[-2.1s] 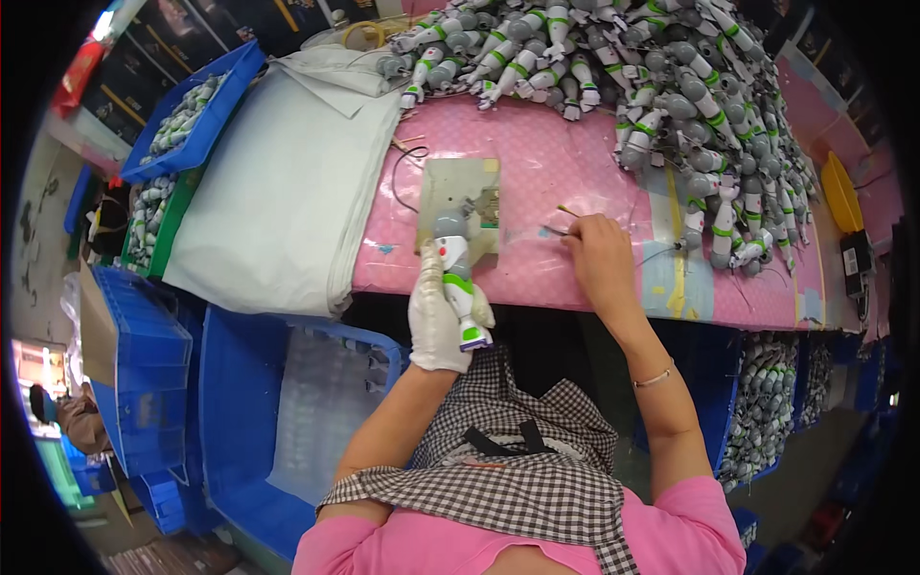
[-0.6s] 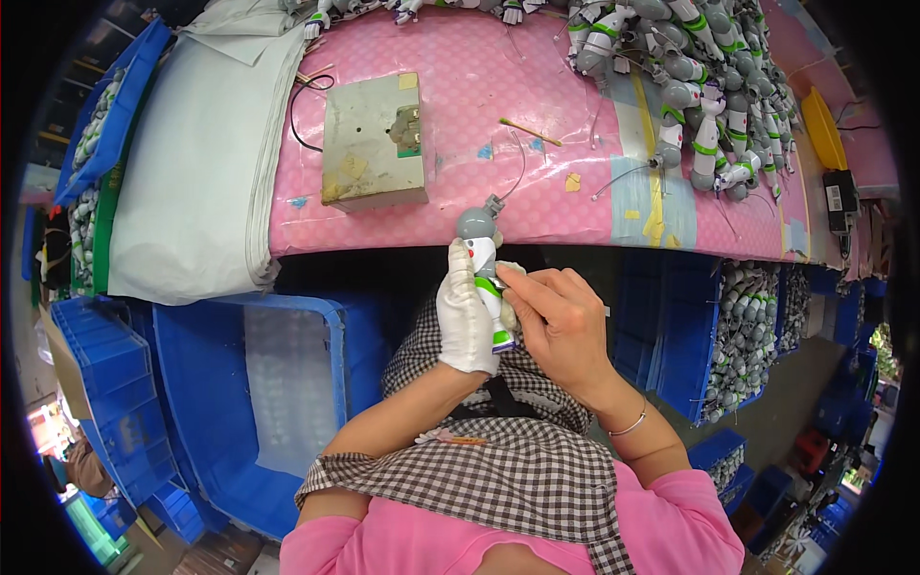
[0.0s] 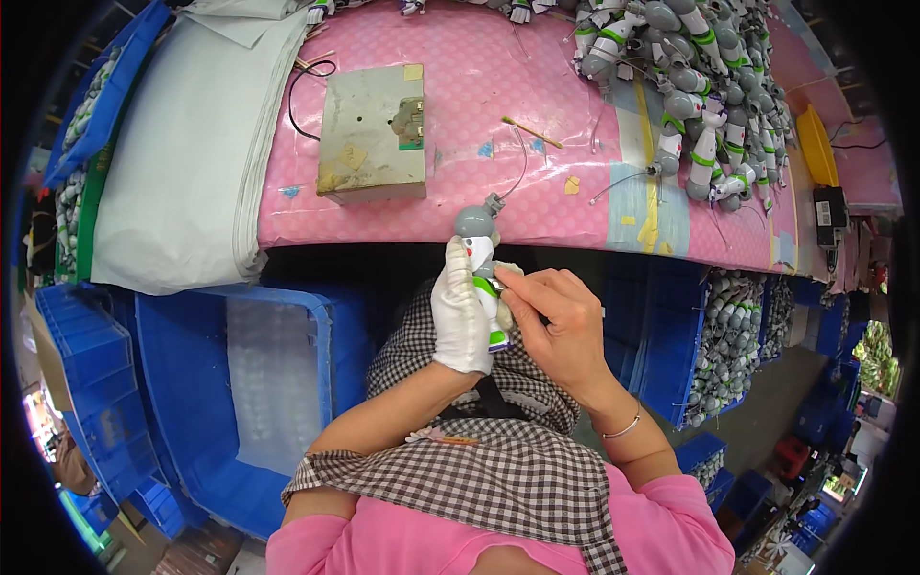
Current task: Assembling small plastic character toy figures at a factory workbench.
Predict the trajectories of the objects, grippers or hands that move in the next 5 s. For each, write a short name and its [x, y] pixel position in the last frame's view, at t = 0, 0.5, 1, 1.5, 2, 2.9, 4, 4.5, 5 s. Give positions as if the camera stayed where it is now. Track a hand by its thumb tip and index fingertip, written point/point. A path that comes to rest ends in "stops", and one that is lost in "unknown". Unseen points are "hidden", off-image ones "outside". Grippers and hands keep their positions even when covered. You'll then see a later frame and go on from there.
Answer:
white, gray and green toy figure: [483, 279] [482, 274] [485, 273] [489, 269] [490, 266] [430, 257] hidden hidden [328, 281]
slim metal utility knife: [500, 283] [499, 277] [501, 275] [505, 278] [522, 255] [556, 288] [497, 150] [545, 144] [538, 135]
left hand: [446, 239]/[491, 243] [447, 239]/[489, 239] [450, 240]/[488, 236] [462, 241]/[491, 249] [462, 241]/[492, 250] [438, 241]/[438, 213] [332, 226]/[367, 250] [334, 219]/[358, 227] [291, 257]/[326, 272]
right hand: [513, 296]/[505, 272] [510, 290]/[504, 266] [513, 286]/[506, 262] [518, 288]/[508, 264] [532, 268]/[525, 245] [486, 282]/[484, 280] [505, 183]/[504, 170] [477, 137]/[478, 119] [511, 153]/[507, 139]

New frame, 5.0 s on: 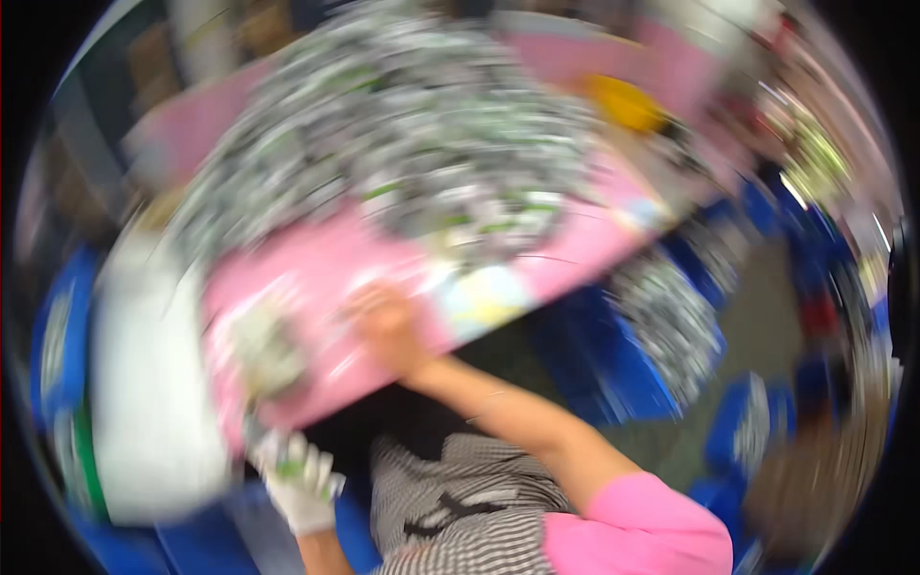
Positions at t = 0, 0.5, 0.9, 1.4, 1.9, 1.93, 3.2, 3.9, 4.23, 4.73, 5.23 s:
white, gray and green toy figure: [287, 460] [315, 559] hidden hidden hidden hidden hidden hidden hidden hidden hidden
slim metal utility knife: [381, 297] [371, 294] [367, 302] [362, 313] [376, 308] stops
white, gray and green toy figure: hidden hidden hidden hidden [493, 217] [499, 216] [244, 395] [259, 438] [304, 457] [271, 416] [265, 407]
left hand: [256, 451]/[282, 454] [316, 565]/[307, 561] [354, 525]/[352, 519] [343, 454]/[350, 443] [300, 531]/[295, 525] [296, 531]/[289, 525] [283, 369]/[256, 357] [229, 394]/[272, 373] [282, 413]/[329, 404] [289, 392]/[298, 388] [273, 371]/[295, 369]
right hand: [364, 323]/[357, 314] [386, 294]/[378, 277] [392, 290]/[382, 276] [380, 315]/[370, 303] [505, 233]/[511, 216] [502, 232]/[511, 213] [349, 362]/[318, 369] [335, 406]/[323, 396] [329, 313]/[316, 313] [308, 327]/[309, 322] [310, 330]/[324, 326]

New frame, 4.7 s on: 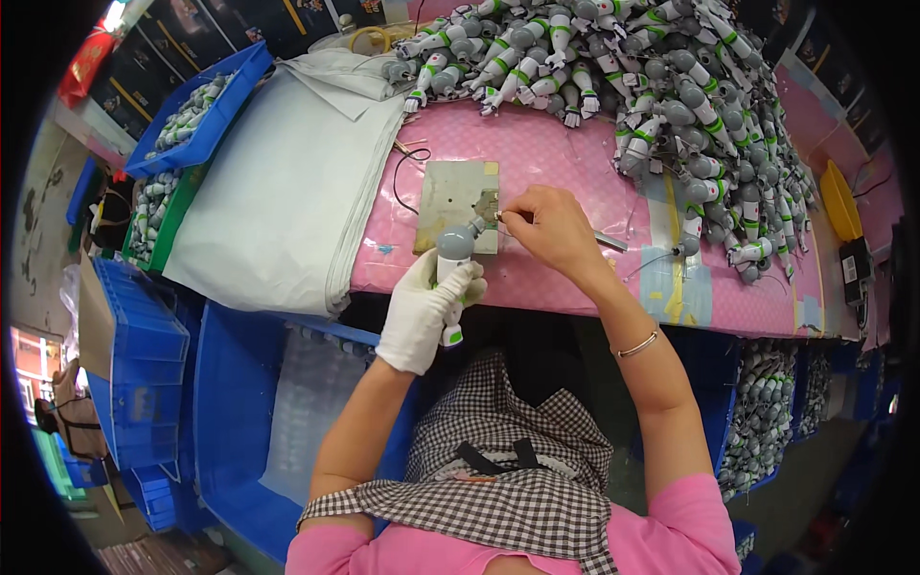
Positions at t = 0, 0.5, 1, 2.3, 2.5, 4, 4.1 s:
white, gray and green toy figure: [454, 277] [460, 268] [312, 340] hidden hidden [359, 431] [359, 431]
white, gray and green toy figure: [640, 144] [640, 144] [639, 145] [614, 160] [445, 261] [518, 334] [505, 331]
left hand: [463, 261]/[468, 262] [462, 232]/[479, 242] [286, 317]/[304, 299] [389, 413]/[391, 405] [331, 344]/[349, 338] [539, 314]/[538, 303] [522, 315]/[520, 312]
right hand: [512, 210]/[512, 207] [510, 215]/[524, 219] [625, 164]/[636, 142] [658, 116]/[642, 105] [443, 278]/[441, 229] [588, 216]/[578, 190] [563, 208]/[553, 194]

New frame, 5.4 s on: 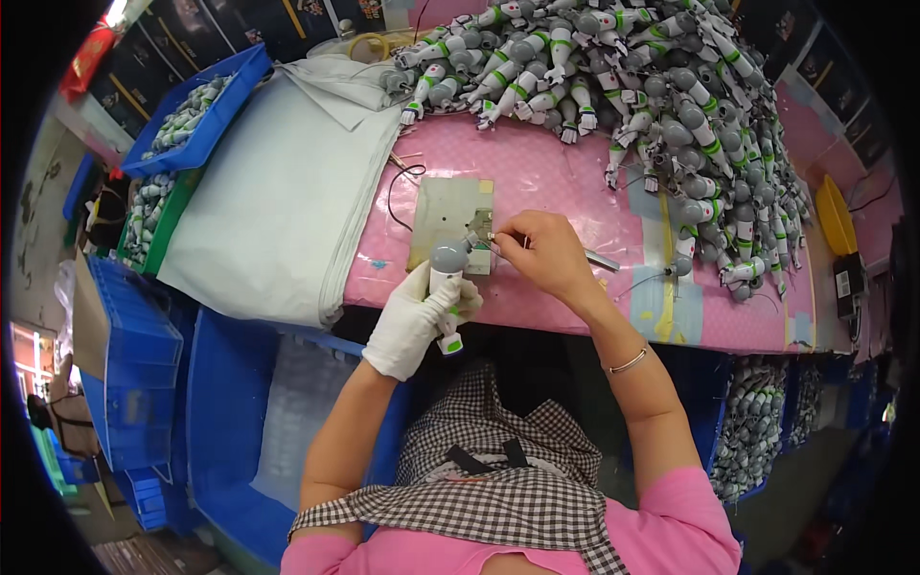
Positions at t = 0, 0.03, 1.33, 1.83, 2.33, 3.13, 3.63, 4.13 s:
white, gray and green toy figure: [448, 292] [448, 292] [430, 301] [294, 427] [367, 441] hidden hidden hidden
white, gray and green toy figure: hidden hidden hidden [562, 45] [620, 95] [379, 310] [437, 316] [438, 350]
left hand: [459, 274]/[467, 277] [455, 272]/[464, 274] [428, 271]/[446, 277] [301, 426]/[296, 422] [387, 452]/[388, 452] [337, 289]/[365, 265] [377, 282]/[445, 274] [395, 293]/[469, 299]
right hand: [504, 235]/[508, 232] [501, 236]/[506, 234] [510, 158]/[508, 163] [555, 54]/[558, 64] [632, 105]/[617, 75] [423, 359]/[412, 329] [450, 388]/[435, 368] [530, 287]/[515, 287]

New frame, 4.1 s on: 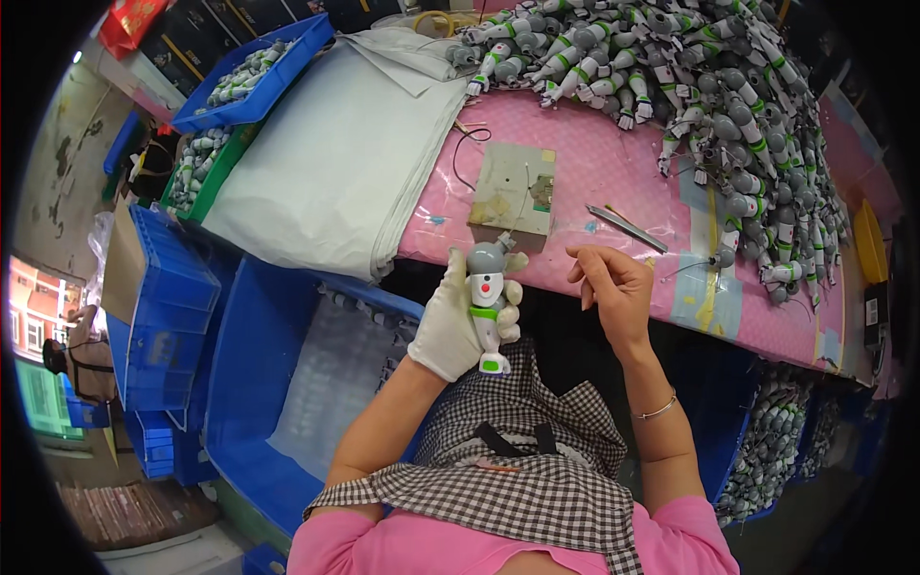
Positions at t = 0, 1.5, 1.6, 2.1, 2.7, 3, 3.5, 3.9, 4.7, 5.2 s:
white, gray and green toy figure: [486, 308] [547, 304] [547, 305] [544, 307] [542, 306] [542, 306] [537, 310] [531, 322] [499, 249] [474, 266]
thin wooden stick: [625, 218] [573, 284] [573, 285] [558, 282] [557, 285] [557, 284] [634, 208] hidden hidden hidden
left hand: [450, 247]/[522, 261] [566, 296]/[563, 293] [566, 298]/[564, 294] [563, 302]/[561, 296] [562, 302]/[560, 296] [560, 301]/[558, 295] [540, 274]/[552, 300] [503, 271]/[545, 315] [509, 215]/[521, 228] [450, 226]/[487, 238]
right hand: [582, 254]/[567, 254] [587, 289]/[586, 279] [583, 291]/[582, 281] [570, 284]/[568, 276] [570, 289]/[567, 282] [569, 290]/[566, 281] [640, 214]/[641, 209] [601, 207]/[585, 205] [556, 201]/[559, 203] [551, 178]/[548, 166]

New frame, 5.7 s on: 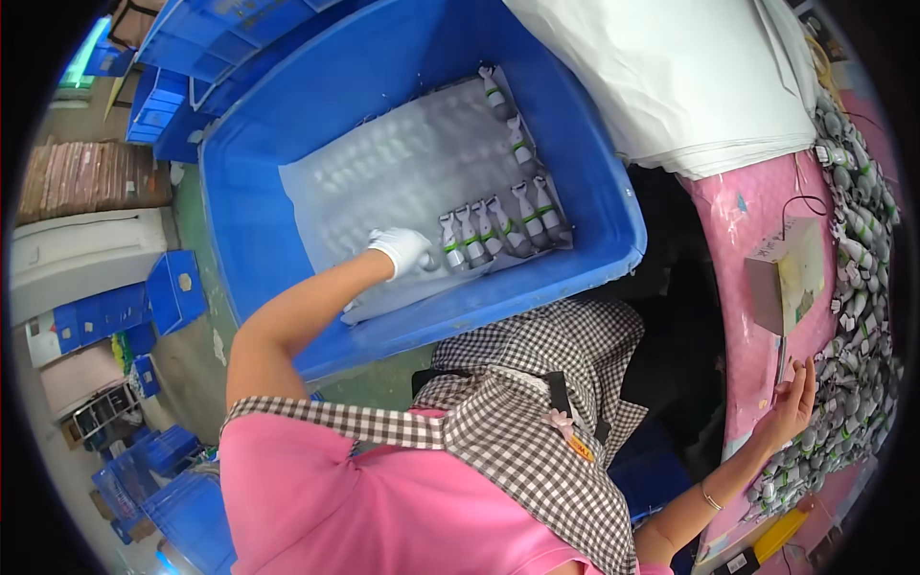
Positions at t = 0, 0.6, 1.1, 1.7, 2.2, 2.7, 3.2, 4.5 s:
white, gray and green toy figure: hidden hidden [828, 354] [821, 337] [815, 334] [741, 368] [757, 329] [620, 225]
left hand: [425, 258]/[425, 251] [438, 262]/[432, 257] [459, 176]/[461, 150] [838, 299]/[831, 291] [823, 270]/[818, 279] [768, 290]/[755, 353] [756, 337]/[749, 320] [615, 171]/[610, 183]
right hand: [801, 374]/[810, 360] [789, 412]/[792, 404] [808, 338]/[815, 341] [773, 392]/[801, 374] [748, 367]/[777, 353] [810, 341]/[806, 315] [792, 317]/[787, 310] [834, 228]/[825, 223]

